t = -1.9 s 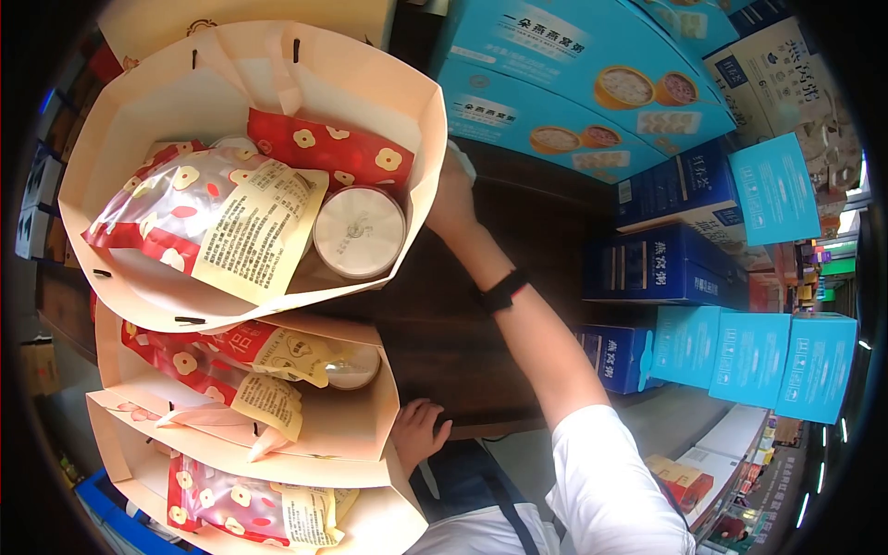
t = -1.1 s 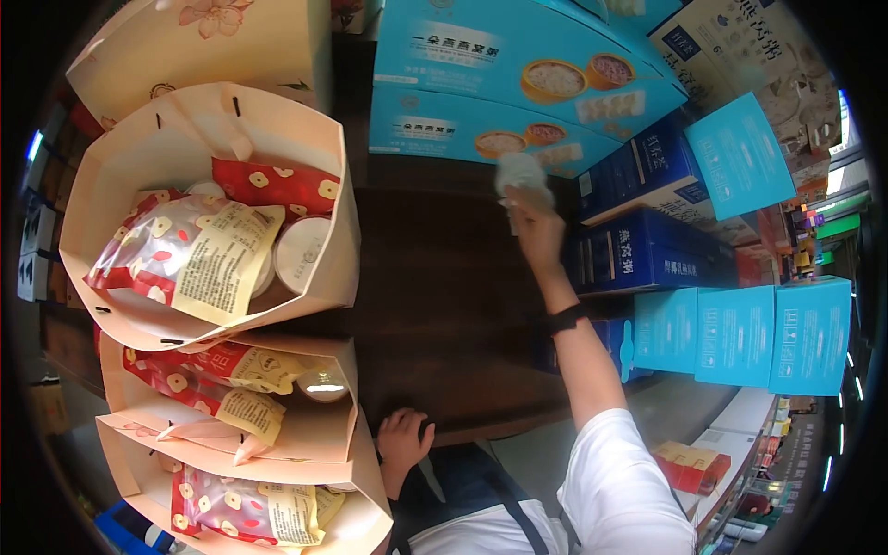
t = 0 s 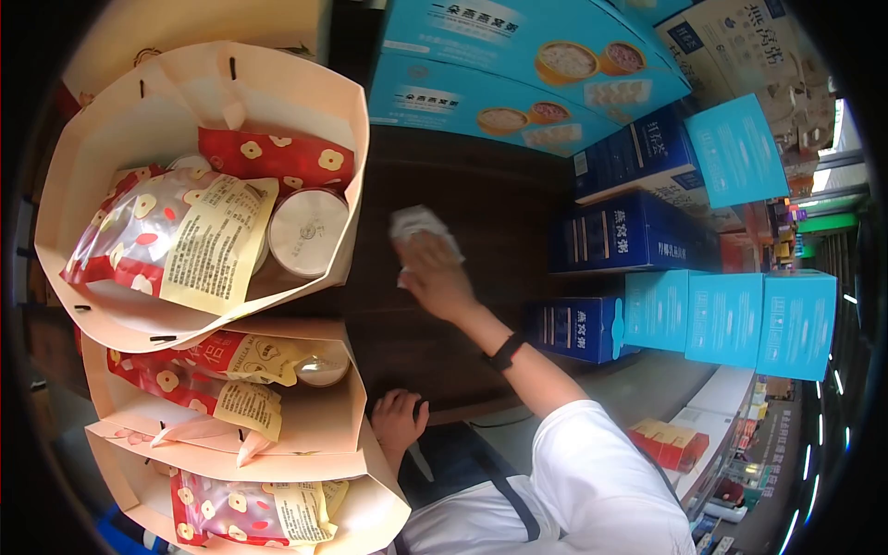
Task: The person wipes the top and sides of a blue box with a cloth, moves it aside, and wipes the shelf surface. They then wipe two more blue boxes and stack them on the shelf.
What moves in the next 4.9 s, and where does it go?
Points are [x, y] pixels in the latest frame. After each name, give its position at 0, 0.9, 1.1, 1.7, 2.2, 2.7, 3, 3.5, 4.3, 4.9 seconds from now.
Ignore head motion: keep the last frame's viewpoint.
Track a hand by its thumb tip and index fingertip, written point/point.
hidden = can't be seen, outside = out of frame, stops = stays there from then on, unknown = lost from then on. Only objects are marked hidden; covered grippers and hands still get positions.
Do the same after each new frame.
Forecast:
white cloth: [420, 233] [541, 407] [598, 421] [626, 391] [600, 363] [652, 388] [653, 418] [651, 430] [647, 432] [606, 460]
turquoise gift box with handle: [527, 39] [527, 39] [527, 39] [527, 39] [534, 26] [539, 32] [569, 121] [558, 329] [524, 410] [504, 438]
left hand: [425, 403]/[417, 398] [455, 388]/[448, 382] [548, 360]/[543, 347] outside outside outside [670, 109]/[678, 110] [592, 391]/[595, 398] [556, 466]/[547, 480] [538, 470]/[531, 475]
right hand: [407, 275]/[400, 241] [561, 397]/[543, 390] [614, 410]/[594, 410] [643, 380]/[625, 378] [621, 353]/[598, 348] [670, 387]/[658, 376] [671, 412]/[660, 402] [670, 422]/[657, 413] [664, 424]/[652, 420] [601, 449]/[589, 436]

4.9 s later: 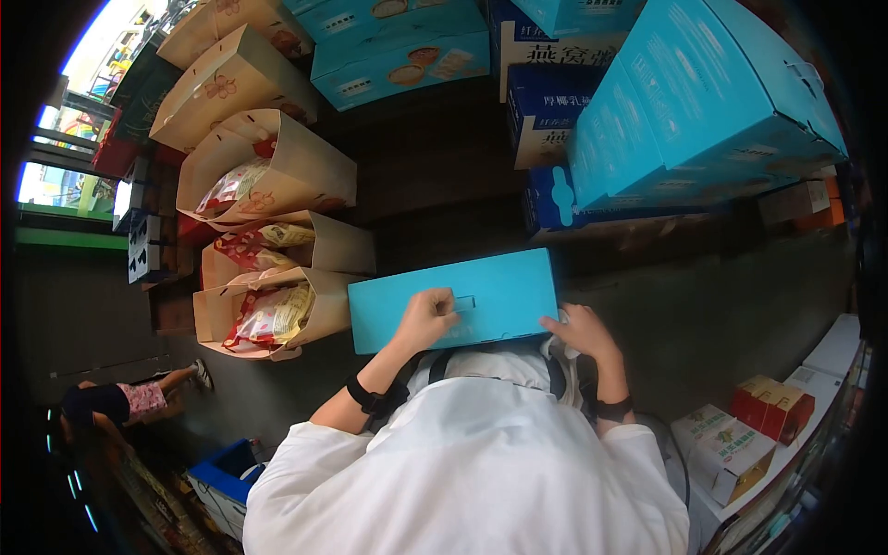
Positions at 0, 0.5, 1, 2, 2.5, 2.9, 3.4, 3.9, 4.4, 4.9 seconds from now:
white cloth: [566, 341] [546, 319] [547, 316] [557, 313] [551, 321] [555, 318] [555, 319] [553, 320] [589, 314] [602, 269]
turquoise gift box with handle: [454, 301] [457, 277] [457, 276] [455, 273] [459, 282] stops
turquoise gift box with handle: [402, 62] [402, 62] [402, 62] [402, 62] [399, 48] [398, 49] [396, 85] [423, 144] [473, 253] [467, 254]
left hand: [453, 317]/[439, 315] [461, 274]/[453, 280] [463, 304]/[465, 266] [387, 31]/[380, 20] [403, 25]/[398, 26] [410, 31]/[395, 37] [387, 51]/[372, 66] [388, 93]/[356, 110] [471, 228]/[445, 242] [486, 229]/[459, 247]
right hand: [542, 317]/[550, 313] [531, 290]/[537, 289] [530, 288]/[535, 290] [531, 294]/[547, 298] [530, 295]/[549, 302] [529, 293]/[548, 299] [529, 293]/[553, 298] [528, 290]/[552, 295] [605, 277]/[586, 282] [581, 267]/[611, 234]

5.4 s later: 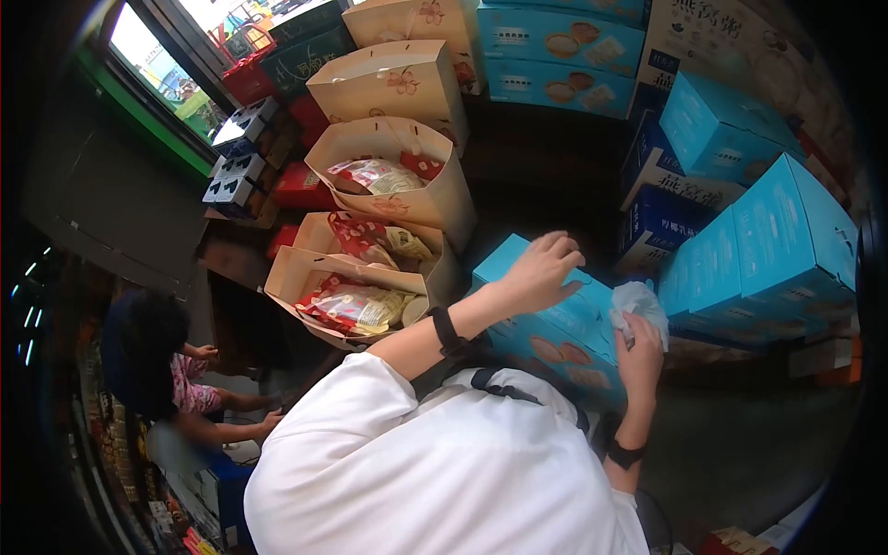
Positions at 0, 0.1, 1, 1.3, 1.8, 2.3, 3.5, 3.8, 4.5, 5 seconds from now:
white cloth: [637, 308] [638, 309] [642, 312] [653, 306] hidden [855, 300] [579, 72] [586, 89] [584, 131] [576, 159]
turquoise gift box with handle: [552, 316] [550, 318] [552, 312] [566, 322] [567, 315] [565, 315] [556, 306] [560, 301] stops
turquoise gift box with handle: [795, 233] [795, 233] [795, 233] [795, 233] [795, 233] [805, 249] [521, 90] [545, 91] [548, 129] [556, 132]
left hand: [577, 286]/[580, 263] [539, 234]/[537, 201] [493, 165]/[480, 130] [584, 294]/[591, 265] [587, 297]/[590, 278] stops
right hand: [619, 333]/[627, 314] [621, 334]/[628, 316] [627, 330]/[633, 314] [653, 335]/[659, 322] unknown

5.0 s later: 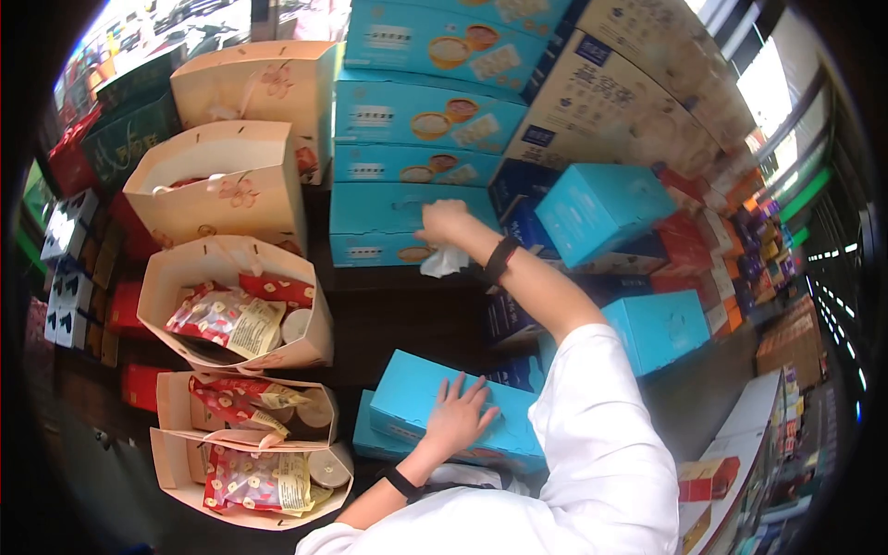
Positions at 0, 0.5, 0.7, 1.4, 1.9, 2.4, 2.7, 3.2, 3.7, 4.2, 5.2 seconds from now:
white cloth: [444, 261] [656, 219] [650, 220] [612, 219] [478, 158] [467, 177] [466, 191] [468, 205] [725, 421] [699, 370] [693, 356]
turquoise gift box with handle: [461, 411] [473, 417] [473, 418] [464, 412] [454, 411] [454, 405] [458, 403] [465, 407] [474, 414] [482, 434] [460, 451]
turquoise gift box with handle: [604, 211] [604, 211] [600, 209] [541, 214] [395, 154] [415, 184] [410, 182] [416, 185] stops
turquoise gift box with handle: [655, 330] [655, 330] [655, 330] [655, 330] [655, 330] [655, 330] [655, 330] [655, 330] [655, 330] [655, 330] [639, 355]
left hand: [496, 412]/[486, 390] [494, 409]/[485, 388] [496, 411]/[484, 390] [493, 409]/[483, 389] [492, 408]/[481, 390] [491, 405]/[482, 388] [492, 405]/[482, 387] [492, 405]/[484, 385] [480, 412]/[468, 410] [480, 431]/[463, 441] [474, 453]/[464, 464]
right hand: [415, 238]/[432, 215] [659, 184]/[643, 160] [649, 192]/[641, 177] [580, 168]/[594, 176] [426, 112]/[441, 113] [427, 142]/[435, 141] [437, 157]/[431, 141] [440, 159]/[435, 141] [756, 387]/[760, 353] [706, 332]/[704, 312] [682, 318]/[678, 317]

